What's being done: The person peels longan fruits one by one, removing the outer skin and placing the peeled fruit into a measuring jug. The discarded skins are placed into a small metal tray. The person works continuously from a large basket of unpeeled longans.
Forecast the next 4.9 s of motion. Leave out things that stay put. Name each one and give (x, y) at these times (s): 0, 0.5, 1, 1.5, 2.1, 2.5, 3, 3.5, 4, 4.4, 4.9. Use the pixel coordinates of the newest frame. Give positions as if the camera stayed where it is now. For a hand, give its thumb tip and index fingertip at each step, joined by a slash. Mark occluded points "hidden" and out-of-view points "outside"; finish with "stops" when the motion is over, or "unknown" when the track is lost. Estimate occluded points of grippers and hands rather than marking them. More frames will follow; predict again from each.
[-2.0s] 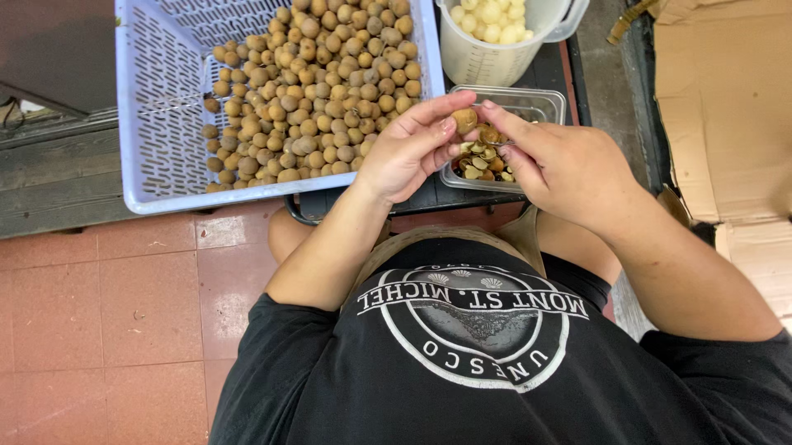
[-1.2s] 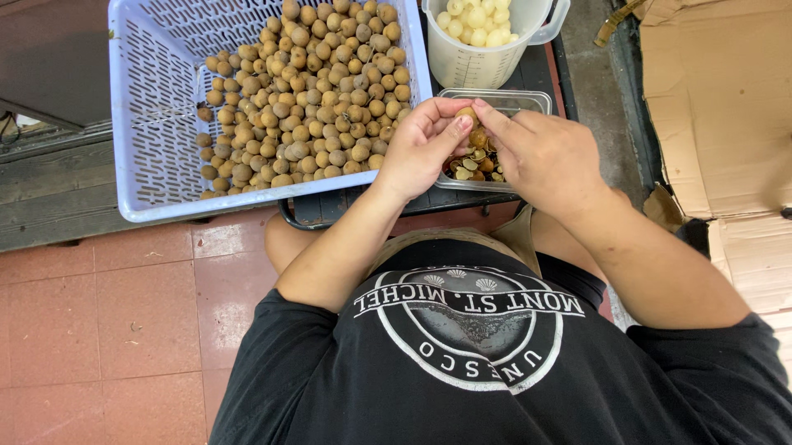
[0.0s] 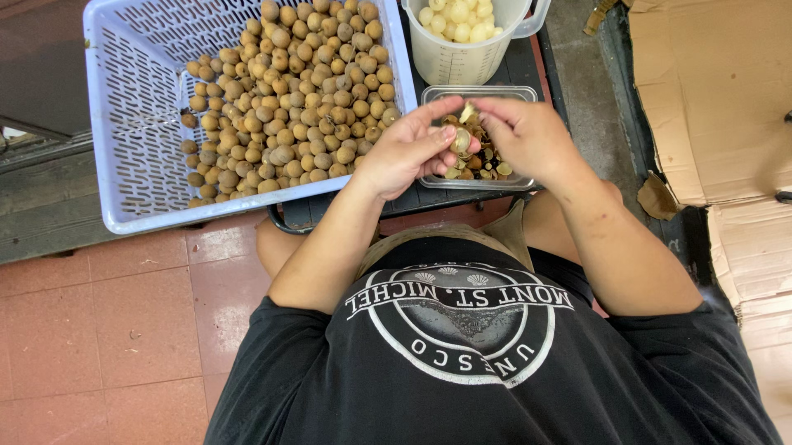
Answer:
longan fruit: (459, 138) (450, 103) (455, 110) (452, 121) (451, 128) (455, 135) (451, 121) (448, 123) (456, 116) (461, 120) (457, 114)
small metal pitting knife: (483, 124) (476, 122) (471, 117) (464, 126) (464, 131) (470, 139) (496, 140) (474, 124) (479, 122) (484, 120) (486, 144)
left hand: (451, 129)/(459, 101) (441, 114)/(450, 85) (455, 126)/(453, 96) (449, 93)/(459, 108) (447, 106)/(444, 142) (448, 105)/(455, 146) (451, 92)/(455, 141) (447, 110)/(438, 122) (456, 129)/(464, 94) (456, 127)/(463, 102) (449, 130)/(448, 101)
right hand: (484, 118)/(474, 99) (488, 136)/(483, 129) (478, 128)/(475, 121) (469, 139)/(478, 127) (469, 142)/(476, 128) (472, 135)/(467, 151) (473, 124)/(466, 143) (485, 129)/(473, 143) (487, 138)/(467, 109) (491, 130)/(476, 110) (493, 148)/(486, 124)

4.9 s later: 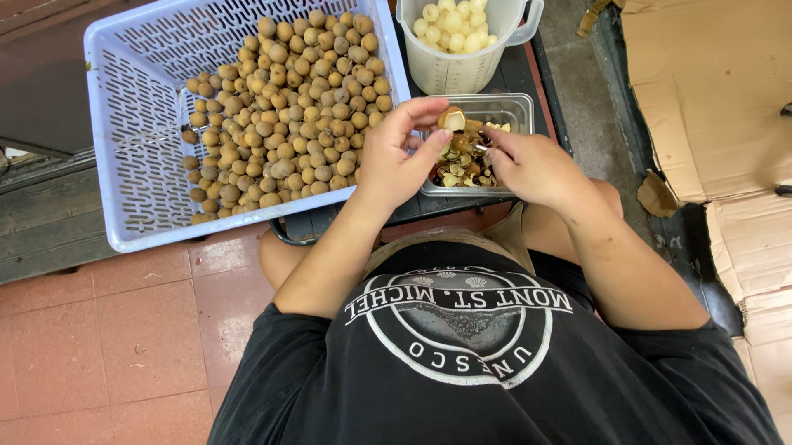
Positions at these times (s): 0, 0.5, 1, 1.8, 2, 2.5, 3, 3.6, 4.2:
longan fruit: (452, 120) (462, 131) (469, 139) (453, 124) (450, 123) (459, 118) (477, 136) (468, 81) hidden
small metal pitting knife: (483, 148) (484, 143) (487, 139) (487, 148) (506, 153) (548, 166) (523, 137) (483, 89) (474, 48)
left hand: (445, 135)/(443, 107) (450, 143)/(460, 125) (451, 147)/(459, 136) (446, 131)/(446, 107) (444, 129)/(444, 104) (453, 132)/(455, 109) (466, 150)/(466, 128) (413, 76)/(414, 55) (324, 132)/(325, 123)
right hand: (490, 152)/(482, 128) (488, 149)/(468, 119) (489, 140)/(473, 127) (496, 152)/(477, 128) (532, 162)/(526, 121) (557, 174)/(549, 114) (496, 155)/(474, 112) (486, 89)/(459, 68) (478, 58)/(478, 6)

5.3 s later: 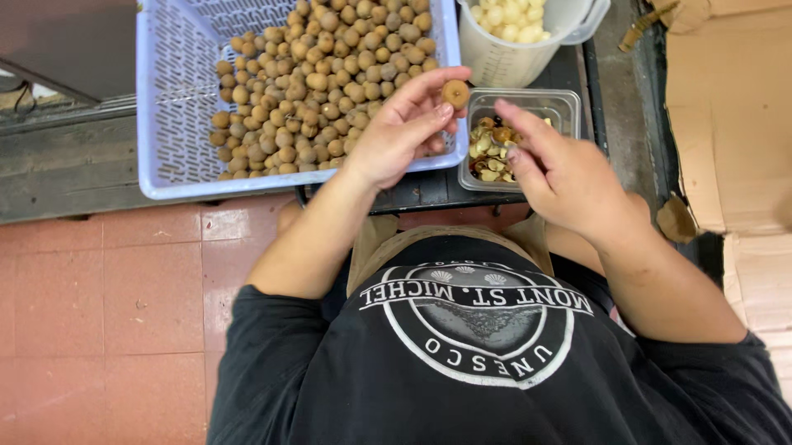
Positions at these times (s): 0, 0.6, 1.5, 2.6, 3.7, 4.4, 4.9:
longan fruit: (455, 94) (504, 132) (500, 122) (504, 151) (501, 119) (510, 136) (515, 133)
left hand: (443, 113)/(459, 76) (494, 135)/(514, 119) (495, 126)/(502, 125) (498, 136)/(511, 168) (501, 141)/(500, 101) (514, 142)/(518, 123) (508, 130)/(515, 132)
right hand: (516, 159)/(504, 107) (542, 159)/(515, 115) (522, 140)/(517, 111) (525, 144)/(505, 128) (529, 147)/(527, 138) (531, 158)/(538, 145) (538, 152)/(555, 156)

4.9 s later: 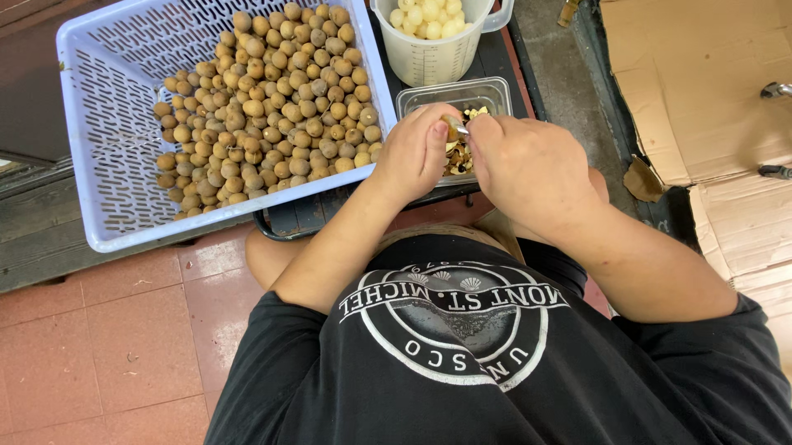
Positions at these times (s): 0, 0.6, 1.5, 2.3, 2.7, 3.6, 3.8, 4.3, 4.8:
longan fruit: (450, 125) (458, 126) (452, 117) (437, 118) (446, 130) (428, 106) (424, 106) (447, 105) (445, 104)
small metal pitting knife: (463, 130) (466, 129) (479, 118) (469, 126) (462, 130) (458, 115) (463, 111) (478, 102) (480, 104)
left hand: (440, 124)/(453, 124) (451, 117)/(462, 115) (427, 104)/(453, 114) (435, 126)/(439, 104) (441, 134)/(445, 124) (421, 75)/(435, 122) (423, 92)/(425, 105) (450, 109)/(450, 92) (443, 109)/(446, 89)
right hand: (470, 142)/(486, 143) (474, 140)/(489, 139) (458, 137)/(459, 101) (477, 131)/(474, 125) (472, 137)/(475, 127) (462, 109)/(463, 120) (469, 108)/(467, 120) (467, 105)/(467, 94) (461, 103)/(463, 91)

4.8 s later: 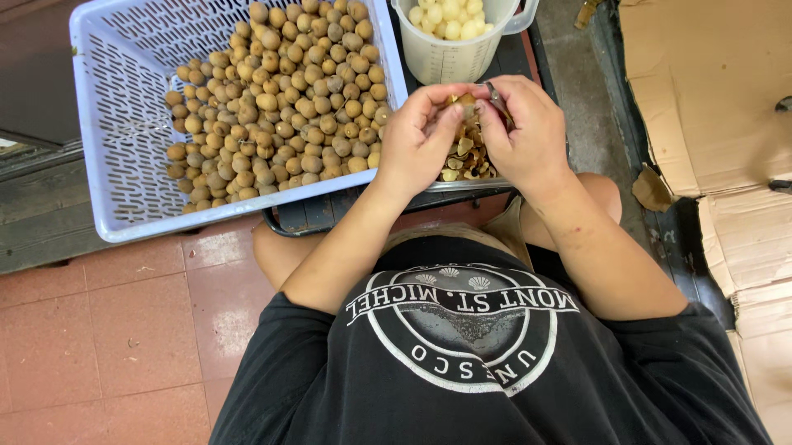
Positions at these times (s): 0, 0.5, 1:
longan fruit: (463, 103) (468, 120) (473, 105)
small metal pitting knife: (499, 104) (483, 119) (515, 93)
right hand: (479, 102)/(483, 90) (487, 125)/(481, 106) (496, 99)/(506, 97)

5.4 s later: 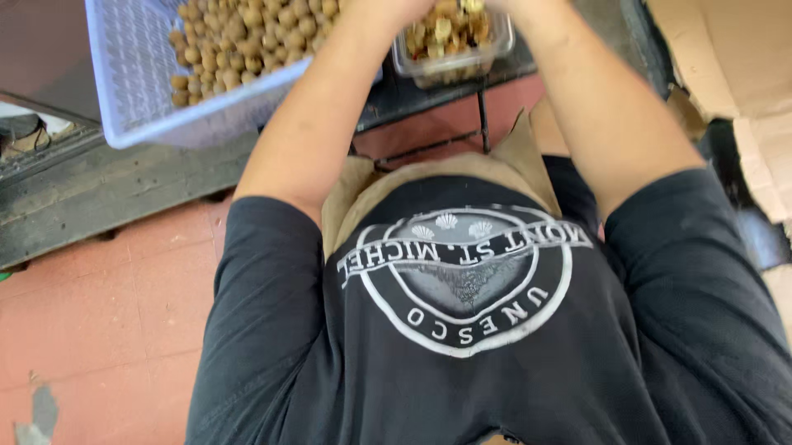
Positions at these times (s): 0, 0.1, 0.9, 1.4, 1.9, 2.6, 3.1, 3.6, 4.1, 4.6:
longan fruit: hidden hidden (461, 53) (478, 63) (469, 65) (461, 85) (478, 60) (495, 34) hidden hidden
small metal pitting knife: hidden hidden (495, 26) (519, 40) hidden hidden hidden (509, 38) outside (515, 40)

